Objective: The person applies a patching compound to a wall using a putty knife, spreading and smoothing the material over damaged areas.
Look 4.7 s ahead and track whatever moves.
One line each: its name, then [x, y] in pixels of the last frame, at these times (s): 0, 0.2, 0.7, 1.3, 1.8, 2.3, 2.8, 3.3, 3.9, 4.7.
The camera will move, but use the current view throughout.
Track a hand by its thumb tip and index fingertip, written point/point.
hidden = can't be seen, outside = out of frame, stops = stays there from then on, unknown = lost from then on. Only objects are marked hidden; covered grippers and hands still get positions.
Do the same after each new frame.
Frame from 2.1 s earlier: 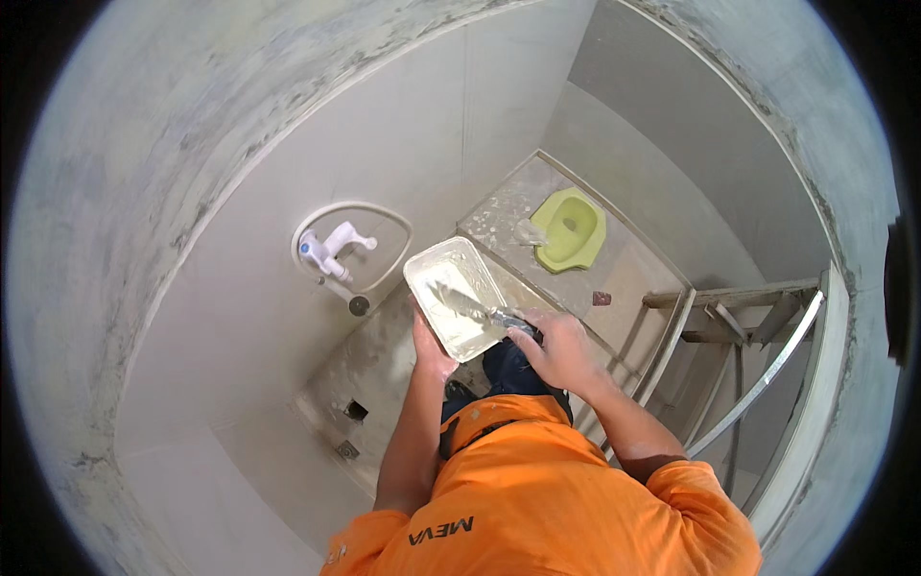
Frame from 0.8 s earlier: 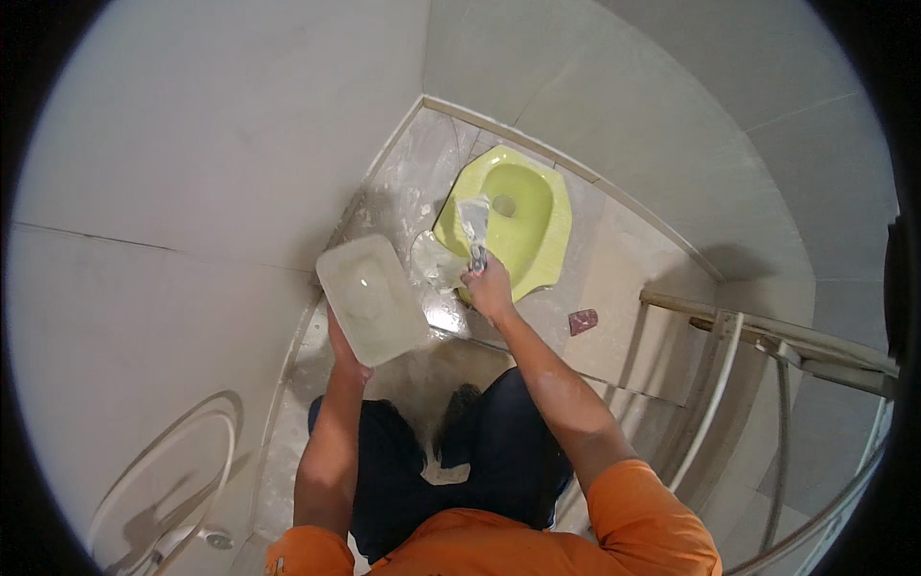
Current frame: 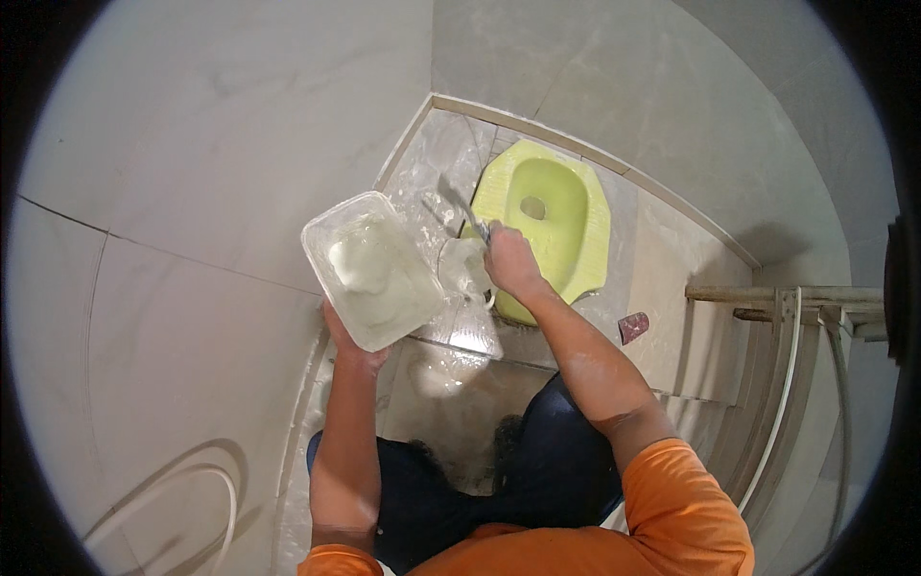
white plastic tub of compound: [373, 271] [377, 276] [364, 262] [333, 277] [342, 274] [343, 274] [375, 260] [362, 265] [339, 362] hidden
metal putty knife: [471, 216] [494, 195] [480, 271] [467, 258] [486, 271] [489, 269] [515, 258] [508, 231] [449, 427] hidden
left hand: [334, 278]/[362, 256] [338, 278]/[365, 255] [321, 267]/[354, 242] [299, 297]/[331, 267] [295, 295]/[331, 259] [297, 291]/[329, 255] [324, 265]/[354, 238] [313, 269]/[340, 240] [198, 367]/[280, 291] unknown
right hand: [488, 253]/[494, 240] [483, 225]/[500, 221] [505, 289]/[522, 284] [479, 270]/[486, 269] [501, 264]/[514, 265] [507, 264]/[512, 275] [543, 258]/[543, 268] [546, 246]/[536, 248] [658, 522]/[618, 438] unknown

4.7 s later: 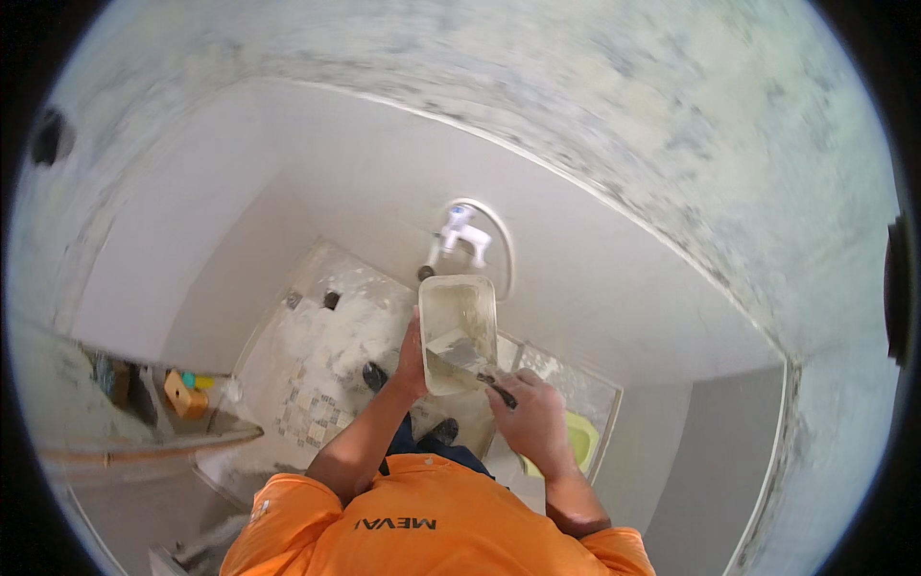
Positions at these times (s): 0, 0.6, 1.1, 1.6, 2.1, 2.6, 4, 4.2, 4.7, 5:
white plastic tub of compound: [458, 333] [282, 314] [220, 307] [170, 315] [154, 307] [147, 297] [117, 341] [110, 343] [101, 358] [102, 346]
metal putty knife: [476, 367] [312, 361] [219, 322] [169, 333] [160, 320] [151, 304] [126, 326] [105, 320] [99, 342] [104, 342]
left hand: [419, 305]/[464, 301] [240, 316]/[270, 287] [189, 313]/[208, 284] [147, 327]/[162, 298] [135, 319]/[145, 291] [125, 315]/[140, 284] [103, 362]/[107, 337] [96, 364]/[100, 340] [88, 376]/[94, 353] [94, 351]/[97, 338]
right hand: [492, 394]/[495, 380] [331, 376]/[330, 359] [237, 340]/[231, 318] [179, 336]/[179, 323] [169, 322]/[169, 310] [161, 305]/[161, 295] [133, 317]/[131, 313] [112, 317]/[110, 311] [104, 340]/[104, 331] [109, 342]/[107, 332]

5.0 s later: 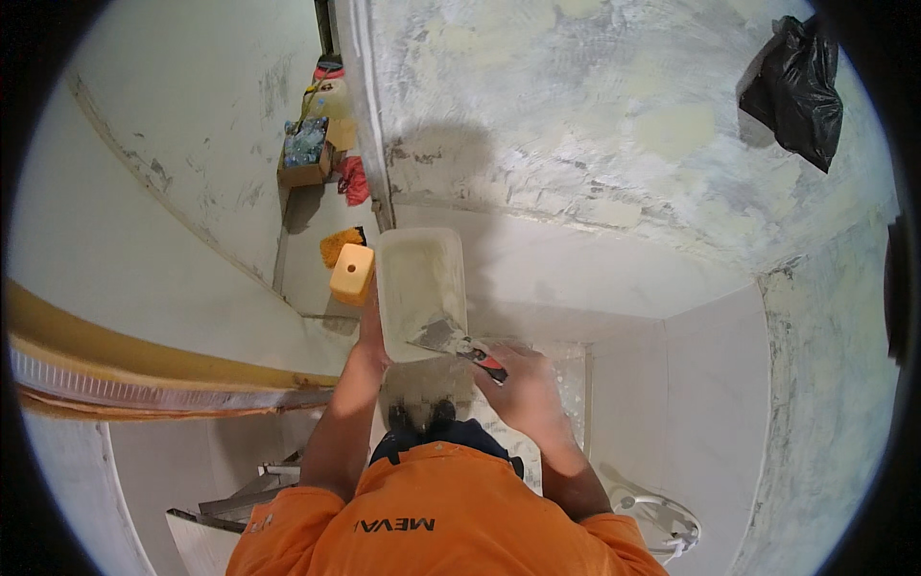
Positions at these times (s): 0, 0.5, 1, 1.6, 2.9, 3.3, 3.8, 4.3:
white plastic tub of compound: [422, 294] [451, 289] [503, 287] [560, 301] [534, 308] [528, 295] [527, 291] [548, 282]
metal putty knife: [459, 344] [500, 323] [537, 307] [600, 332] [579, 345] [571, 351] [550, 355] [573, 343]
left hand: [402, 283]/[417, 261] [418, 266]/[450, 256] [475, 260]/[509, 255] [536, 262]/[569, 269] [512, 275]/[546, 276] [505, 269]/[539, 271] [491, 265]/[533, 259] [515, 251]/[556, 256]
right hand: [476, 371]/[480, 344] [517, 353]/[521, 331] [550, 338]/[555, 317] [610, 365]/[617, 346] [585, 378]/[597, 358] [586, 375]/[592, 368] [559, 385]/[570, 374] [580, 372]/[593, 357]

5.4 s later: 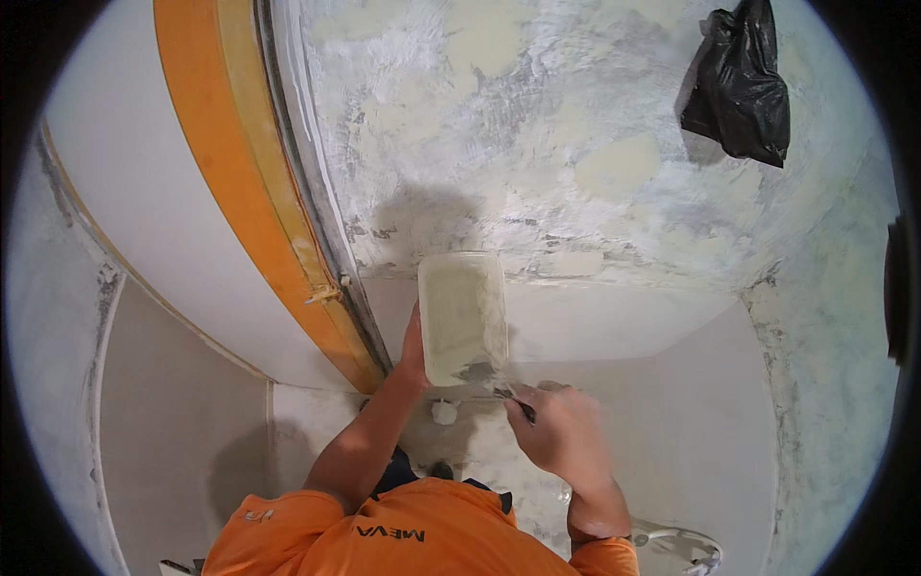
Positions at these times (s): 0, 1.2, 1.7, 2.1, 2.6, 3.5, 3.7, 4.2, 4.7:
white plastic tub of compound: [462, 318] [470, 323] [440, 321] [406, 324] [392, 327] [339, 332] [332, 341] [328, 343] [323, 324]
metal putty knife: [494, 384] [527, 351] [519, 343] [532, 244] [555, 279] [535, 274] [541, 320] [566, 312] [453, 197]
left hand: [428, 287]/[481, 283] [421, 309]/[458, 296] [391, 306]/[431, 292] [364, 312]/[397, 296] [352, 323]/[381, 303] [305, 331]/[332, 309] [296, 342]/[321, 319] [293, 340]/[317, 317] [285, 329]/[311, 304]
right hand: [514, 407]/[516, 395] [552, 376]/[527, 368] [530, 351]/[521, 365] [540, 265]/[545, 281] [559, 298]/[557, 322] [535, 286]/[540, 297] [534, 325]/[542, 338] [562, 318]/[571, 329] [461, 206]/[495, 225]

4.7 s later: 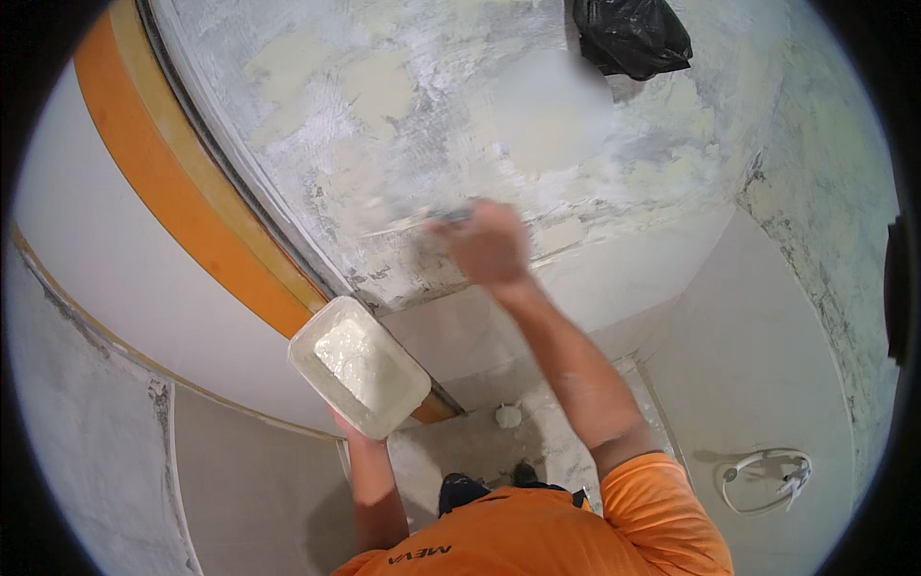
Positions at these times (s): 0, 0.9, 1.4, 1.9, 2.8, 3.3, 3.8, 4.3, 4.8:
white plastic tub of compound: [360, 367] [347, 372] [344, 364] [322, 354] [318, 354] [312, 366] stops
metal putty knife: [427, 220] [598, 272] [526, 273] [428, 186] [332, 158] [388, 187] [451, 312] [404, 240] [338, 143]
left hand: [328, 382]/[344, 354] [310, 379]/[330, 354] [305, 368]/[327, 345] [287, 363]/[305, 334] [283, 367]/[299, 339] [279, 377]/[291, 350] stops
right hand: [435, 226]/[473, 231] [602, 286]/[610, 305] [536, 279]/[554, 287] [444, 212]/[467, 230] [348, 178]/[384, 205] [411, 224]/[426, 264] [455, 327]/[469, 352] [407, 262]/[425, 293] [358, 177]/[375, 226]

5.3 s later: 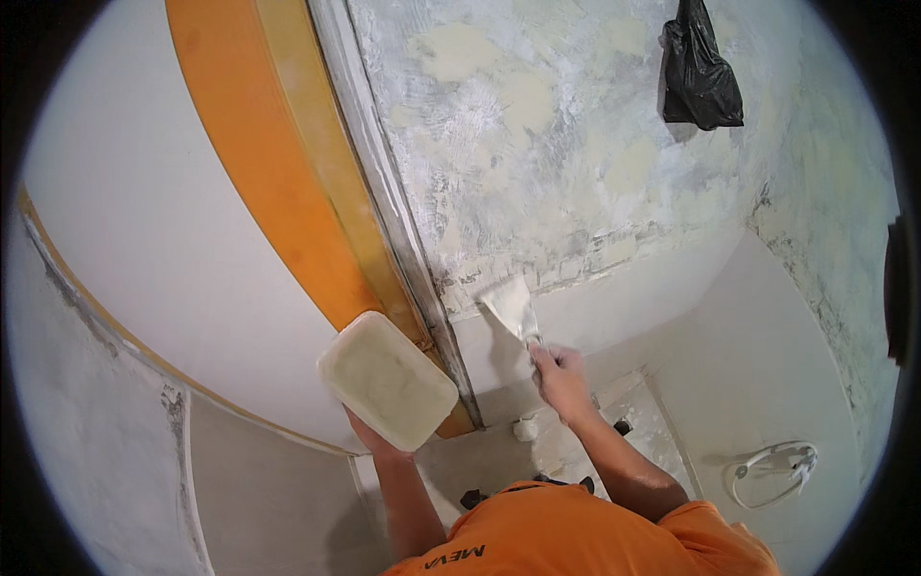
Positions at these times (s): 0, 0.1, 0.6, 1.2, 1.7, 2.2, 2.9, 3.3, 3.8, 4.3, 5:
white plastic tub of compound: [387, 380] [385, 378] [386, 378] [377, 391] [362, 402] [398, 354] [467, 323] [501, 309] [513, 326] [487, 325] [493, 335]
metal putty knife: [522, 325] [503, 274] [523, 317] [467, 148] [524, 274] [611, 194] [617, 201] [577, 314] [566, 312] [583, 342] [652, 340]
left hand: [345, 387]/[363, 357] [345, 387]/[361, 358] [343, 388]/[358, 359] [332, 400]/[350, 367] [322, 411]/[332, 379] [341, 360]/[366, 326] [409, 314]/[438, 286] [426, 301]/[472, 277] [449, 313]/[492, 294] [434, 322]/[463, 305] [432, 323]/[468, 305]
right hand: [533, 341]/[536, 372] [521, 301]/[525, 339] [533, 330]/[538, 361] [477, 186]/[481, 223] [538, 295]/[537, 331] [608, 222]/[589, 262] [628, 212]/[614, 259] [597, 319]/[582, 352] [579, 324]/[578, 352] [596, 366]/[598, 382] [643, 370]/[645, 375]

